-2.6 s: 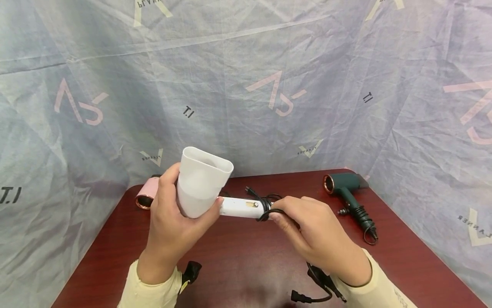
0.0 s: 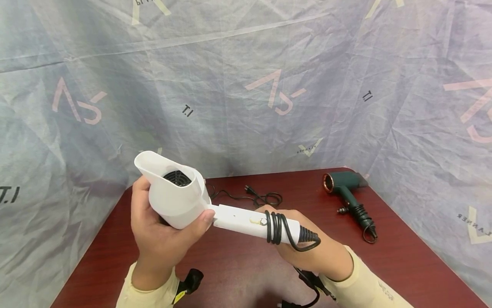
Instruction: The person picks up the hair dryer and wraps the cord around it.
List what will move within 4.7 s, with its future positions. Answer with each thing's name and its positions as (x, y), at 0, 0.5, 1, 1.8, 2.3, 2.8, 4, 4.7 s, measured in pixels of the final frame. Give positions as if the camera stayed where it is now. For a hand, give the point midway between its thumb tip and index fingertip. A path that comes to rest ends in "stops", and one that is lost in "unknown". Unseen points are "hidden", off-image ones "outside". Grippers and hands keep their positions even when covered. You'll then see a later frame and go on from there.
white hair dryer with black cord: (200, 204) (197, 197) (173, 182) (176, 182) (182, 182) (198, 189) (211, 211) (196, 196)
left hand: (192, 192) (187, 183) (159, 172) (163, 173) (172, 174) (187, 180) (207, 199) (188, 184)
right hand: (257, 228) (254, 221) (256, 244) (261, 246) (264, 239) (266, 229) (267, 221) unknown

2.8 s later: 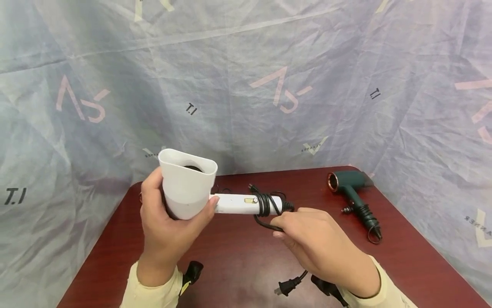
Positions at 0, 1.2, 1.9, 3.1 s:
white hair dryer with black cord: (204, 193) (218, 216) (203, 201) (193, 187)
left hand: (193, 184) (214, 204) (195, 189) (181, 178)

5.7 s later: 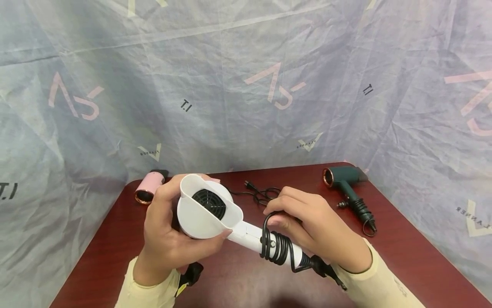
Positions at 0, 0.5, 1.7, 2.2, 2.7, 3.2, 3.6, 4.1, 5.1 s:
white hair dryer with black cord: (223, 219) (218, 217) (200, 196) (197, 190) (194, 180) (203, 179) (214, 180) (228, 187) (231, 191)
left hand: (214, 204) (210, 202) (192, 181) (189, 177) (186, 171) (192, 173) (205, 174) (222, 183) (228, 184)
right hand: (268, 222) (266, 220) (255, 219) (254, 220) (251, 224) (256, 220) (259, 214) (265, 206) (246, 222)

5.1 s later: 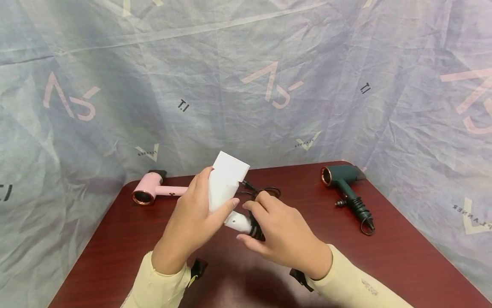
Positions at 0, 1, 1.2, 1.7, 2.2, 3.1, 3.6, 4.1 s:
white hair dryer with black cord: (228, 192) (252, 182) (275, 178) (296, 177) (299, 179) (297, 175) (294, 171) (305, 166)
left hand: (225, 185) (216, 187) (213, 200) (215, 223) (220, 233) (223, 249) (222, 255) (191, 211)
right hand: (244, 222) (265, 208) (285, 199) (301, 194) (304, 194) (304, 190) (301, 196) (300, 199)

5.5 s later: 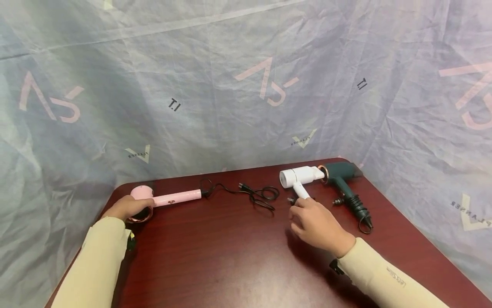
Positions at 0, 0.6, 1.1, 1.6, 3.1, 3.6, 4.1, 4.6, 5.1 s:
pink hair dryer with black nozzle and cord: (151, 199) (148, 178) (155, 168) (162, 174) (157, 176) (149, 176) (162, 177) (179, 184) (182, 197)
left hand: (144, 206) (140, 183) (145, 169) (154, 173) (156, 173) (146, 172) (156, 171) (172, 179) (173, 188)
right hand: (294, 221) (280, 204) (265, 175) (267, 192) (254, 204) (249, 228) (262, 212) (271, 201) (277, 197)

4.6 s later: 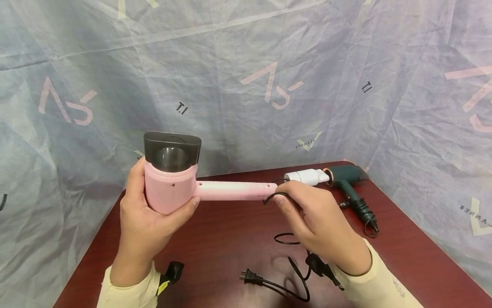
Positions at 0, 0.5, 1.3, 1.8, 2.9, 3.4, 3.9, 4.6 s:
pink hair dryer with black nozzle and cord: (186, 182) (188, 194) (188, 198) (182, 192) (167, 180) (151, 175) (160, 174) (187, 183)
left hand: (179, 178) (180, 187) (181, 196) (177, 189) (165, 176) (150, 170) (158, 172) (181, 179)
right hand: (274, 200) (279, 196) (285, 207) (273, 204) (254, 217) (248, 225) (254, 230) (263, 218)

